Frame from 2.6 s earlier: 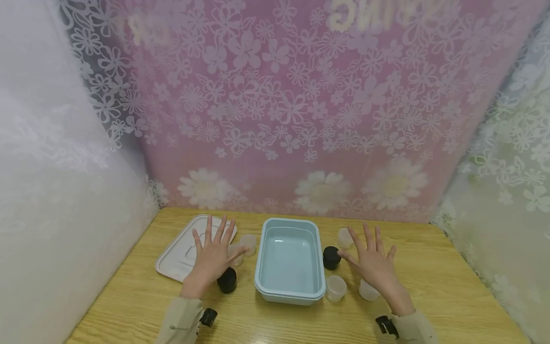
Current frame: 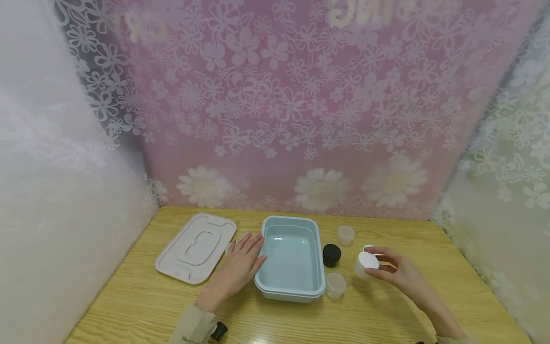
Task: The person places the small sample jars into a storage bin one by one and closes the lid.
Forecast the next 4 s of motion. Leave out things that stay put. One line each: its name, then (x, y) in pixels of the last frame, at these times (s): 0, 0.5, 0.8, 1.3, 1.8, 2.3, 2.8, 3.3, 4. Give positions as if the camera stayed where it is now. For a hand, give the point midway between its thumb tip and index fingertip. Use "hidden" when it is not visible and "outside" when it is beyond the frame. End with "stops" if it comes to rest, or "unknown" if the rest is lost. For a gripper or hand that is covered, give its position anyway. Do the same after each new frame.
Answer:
white sample jar: (366, 265) (349, 249) (336, 244) (304, 246) (279, 264) (274, 273) (272, 278) stops
right hand: (370, 258) (354, 244) (341, 239) (308, 243) (283, 260) (277, 271) (276, 266) (303, 244) (338, 252)

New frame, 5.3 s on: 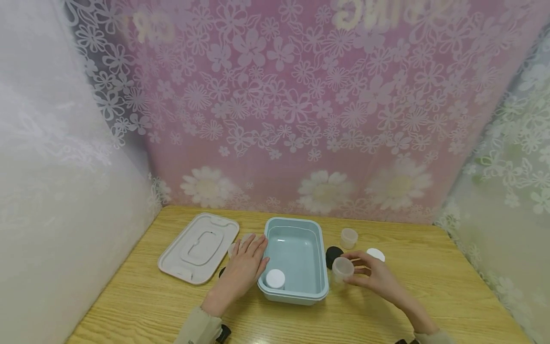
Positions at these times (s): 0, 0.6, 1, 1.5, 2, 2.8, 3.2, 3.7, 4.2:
translucent sample jar: (342, 269) (334, 248) (312, 242) (290, 249) (281, 255) (277, 260) stops
right hand: (348, 267) (340, 244) (318, 239) (295, 246) (286, 253) (284, 256) (288, 247) (313, 231) (337, 236)

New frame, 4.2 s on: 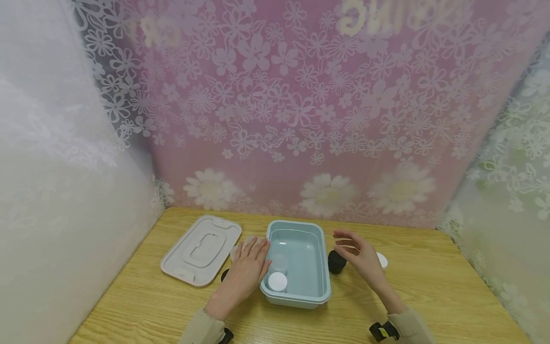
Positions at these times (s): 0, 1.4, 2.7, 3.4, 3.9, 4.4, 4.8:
black sample jar: (336, 262) (338, 250) (304, 235) (287, 244) (282, 248) stops
right hand: (340, 239) (344, 248) (311, 232) (294, 241) (289, 247) (290, 242) (304, 226)

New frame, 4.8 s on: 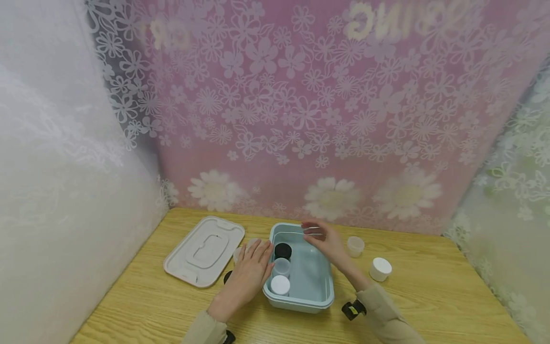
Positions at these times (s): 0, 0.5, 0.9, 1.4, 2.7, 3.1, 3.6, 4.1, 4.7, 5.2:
white sample jar: (381, 269) (381, 269) (381, 269) (381, 269) (368, 250) (345, 238) (313, 234) (302, 240) (297, 245) (297, 245)
right hand: (308, 229) (336, 232) (366, 242) (386, 252) (372, 247) (351, 235) (319, 232) (307, 239) (302, 245) (303, 242)

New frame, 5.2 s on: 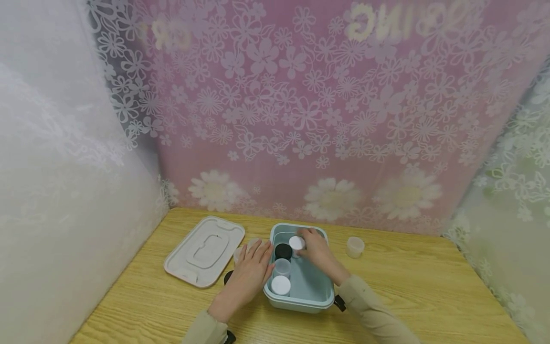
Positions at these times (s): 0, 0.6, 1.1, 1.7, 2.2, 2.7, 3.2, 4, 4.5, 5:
white sample jar: (297, 245) (296, 245) (292, 242) (283, 240) stops
translucent sample jar: (355, 247) (355, 247) (355, 247) (355, 247) (355, 247) (355, 247) (355, 247) (355, 246) (353, 237) (336, 233)
right hand: (303, 242) (309, 244) (303, 242) (297, 245) (301, 236) (320, 228) (356, 228) (360, 243) (358, 236) (341, 230)

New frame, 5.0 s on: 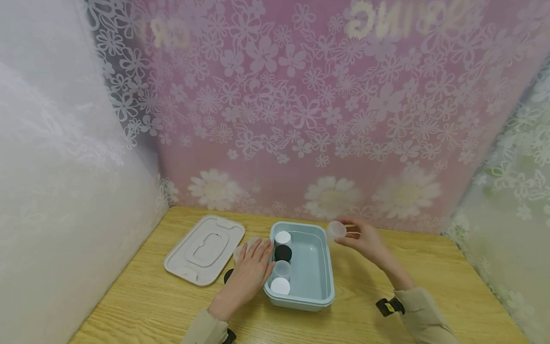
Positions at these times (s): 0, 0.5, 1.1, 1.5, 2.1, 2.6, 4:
translucent sample jar: (336, 231) (315, 247) (305, 271) (305, 287) stops
right hand: (341, 229) (320, 246) (310, 271) (312, 287) (311, 289) (320, 253) (331, 258)

